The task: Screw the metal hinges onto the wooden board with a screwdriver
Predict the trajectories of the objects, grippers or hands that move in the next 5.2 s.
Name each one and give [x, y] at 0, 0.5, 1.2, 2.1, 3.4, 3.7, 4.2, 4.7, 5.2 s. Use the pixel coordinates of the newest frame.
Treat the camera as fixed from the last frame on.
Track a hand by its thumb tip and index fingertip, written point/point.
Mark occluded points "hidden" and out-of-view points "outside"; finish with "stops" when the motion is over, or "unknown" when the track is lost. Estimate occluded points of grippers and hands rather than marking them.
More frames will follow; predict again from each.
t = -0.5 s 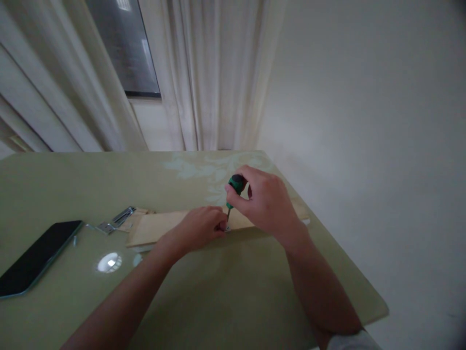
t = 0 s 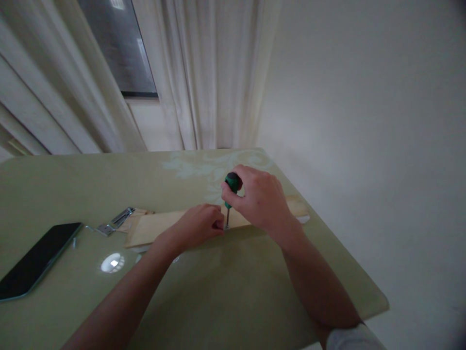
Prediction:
green-handled screwdriver: [231, 193] [230, 194] [231, 193] [232, 204] [229, 202] [231, 199] [232, 199] [235, 202] [233, 203]
left hand: [217, 230]/[217, 234] [216, 230]/[217, 234] [217, 229]/[215, 234] [215, 230]/[217, 234] [217, 229]/[218, 231] [217, 230]/[218, 233] [217, 229]/[218, 233] [218, 230]/[219, 233] [229, 220]/[237, 224]
right hand: [226, 184]/[234, 187] [227, 184]/[235, 188] [227, 183]/[235, 186] [226, 191]/[226, 187] [223, 196]/[221, 191] [226, 193]/[225, 188] [224, 190]/[229, 185] [224, 189]/[236, 187] [223, 194]/[228, 189]

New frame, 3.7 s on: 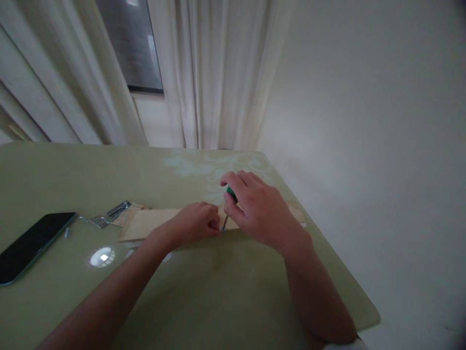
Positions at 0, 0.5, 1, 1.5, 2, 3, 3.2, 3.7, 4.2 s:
left hand: [213, 230]/[214, 234] [214, 229]/[214, 233] [214, 231]/[216, 233] [226, 221]/[234, 225] [233, 224]/[229, 224] [234, 221]/[230, 220] [231, 219]/[232, 223] [231, 216]/[229, 221] [232, 219]/[228, 221]
right hand: [227, 193]/[226, 188] [225, 190]/[230, 185] [224, 188]/[236, 188] [223, 194]/[228, 190] [214, 198]/[228, 188] [215, 194]/[230, 183] [216, 191]/[228, 181] [215, 193]/[228, 181] [213, 195]/[228, 182]

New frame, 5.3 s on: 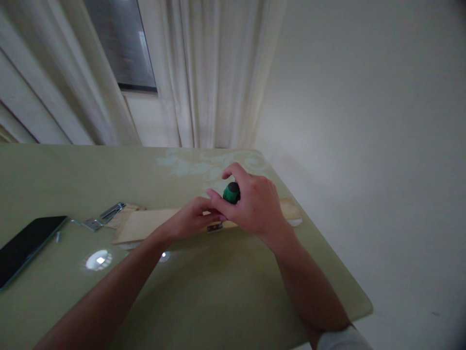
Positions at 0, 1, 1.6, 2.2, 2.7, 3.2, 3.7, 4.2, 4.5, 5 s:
green-handled screwdriver: [230, 197] [231, 196] [227, 192] [233, 197] [230, 194] [235, 198] [234, 195] [233, 193] [233, 193] [245, 191]
left hand: [226, 217]/[225, 219] [226, 217]/[230, 219] [226, 214]/[228, 219] [228, 216]/[228, 215] [229, 217]/[228, 215] [230, 220]/[229, 217] [230, 217]/[231, 216] [230, 214]/[228, 216] [227, 218]/[225, 211] [219, 223]/[223, 231]
right hand: [210, 190]/[225, 179] [214, 187]/[227, 181] [216, 189]/[229, 182] [214, 188]/[230, 183] [216, 188]/[230, 183] [216, 186]/[232, 181] [216, 185]/[231, 181] [218, 184]/[232, 181] [223, 181]/[234, 181] [232, 179]/[245, 182]

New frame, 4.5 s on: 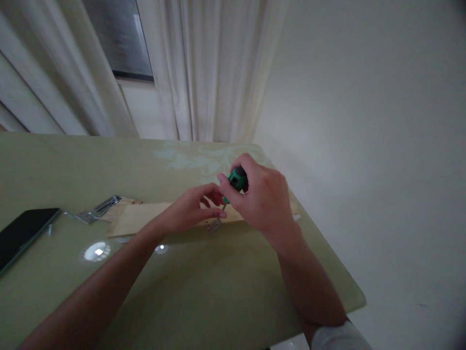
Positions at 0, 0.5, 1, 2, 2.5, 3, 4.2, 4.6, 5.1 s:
green-handled screwdriver: [232, 188] [245, 186] [243, 187] [229, 190] [279, 164] [268, 190] [202, 245] [200, 260] [63, 215]
left hand: [226, 213]/[223, 205] [217, 218]/[221, 225] [219, 214]/[219, 218] unknown
right hand: [222, 175]/[233, 175] [232, 172]/[246, 176] [228, 174]/[244, 178] [214, 186]/[232, 187] [281, 144]/[290, 154] [272, 195]/[270, 196] [203, 258]/[202, 251] [198, 264]/[193, 261] [284, 244]/[278, 230]

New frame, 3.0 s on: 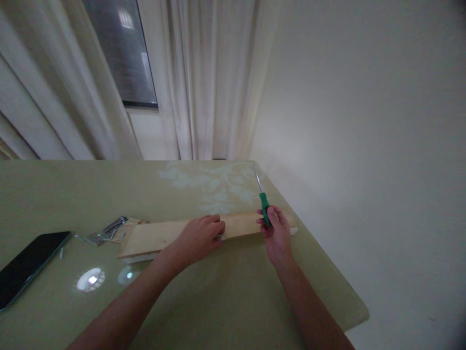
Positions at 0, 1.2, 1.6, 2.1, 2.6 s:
green-handled screwdriver: [264, 204] [206, 263] [205, 276] [77, 238] [99, 231]
long wooden board: [224, 227] [224, 227] [224, 227] [224, 227] [213, 229]
left hand: [217, 239]/[218, 238] [88, 256]/[94, 248] [173, 277]/[176, 255] [75, 247]/[78, 243] [86, 230]/[87, 234]
right hand: [268, 209]/[267, 210] [207, 276]/[206, 268] [204, 279]/[198, 278] [284, 257]/[277, 243] [289, 236]/[275, 208]

